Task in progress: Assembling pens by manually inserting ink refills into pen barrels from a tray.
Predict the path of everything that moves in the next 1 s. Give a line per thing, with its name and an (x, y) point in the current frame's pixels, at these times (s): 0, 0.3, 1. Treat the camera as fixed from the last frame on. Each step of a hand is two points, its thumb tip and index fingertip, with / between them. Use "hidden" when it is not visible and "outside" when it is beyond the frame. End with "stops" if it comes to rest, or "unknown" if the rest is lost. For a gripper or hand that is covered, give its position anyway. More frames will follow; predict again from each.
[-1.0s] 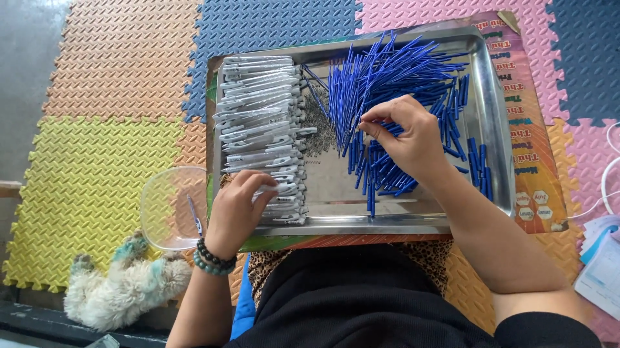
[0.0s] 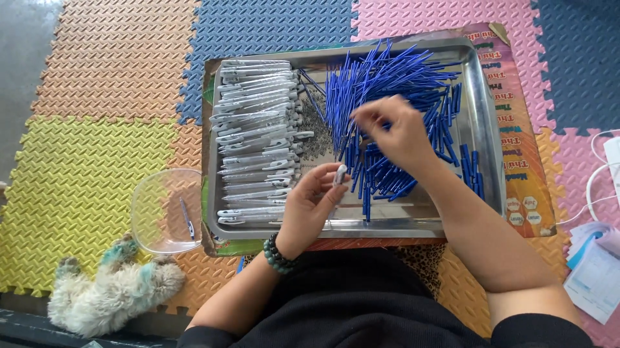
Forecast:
right hand: (356, 121)/(355, 120) (358, 105)/(365, 89) (360, 125)/(359, 116)

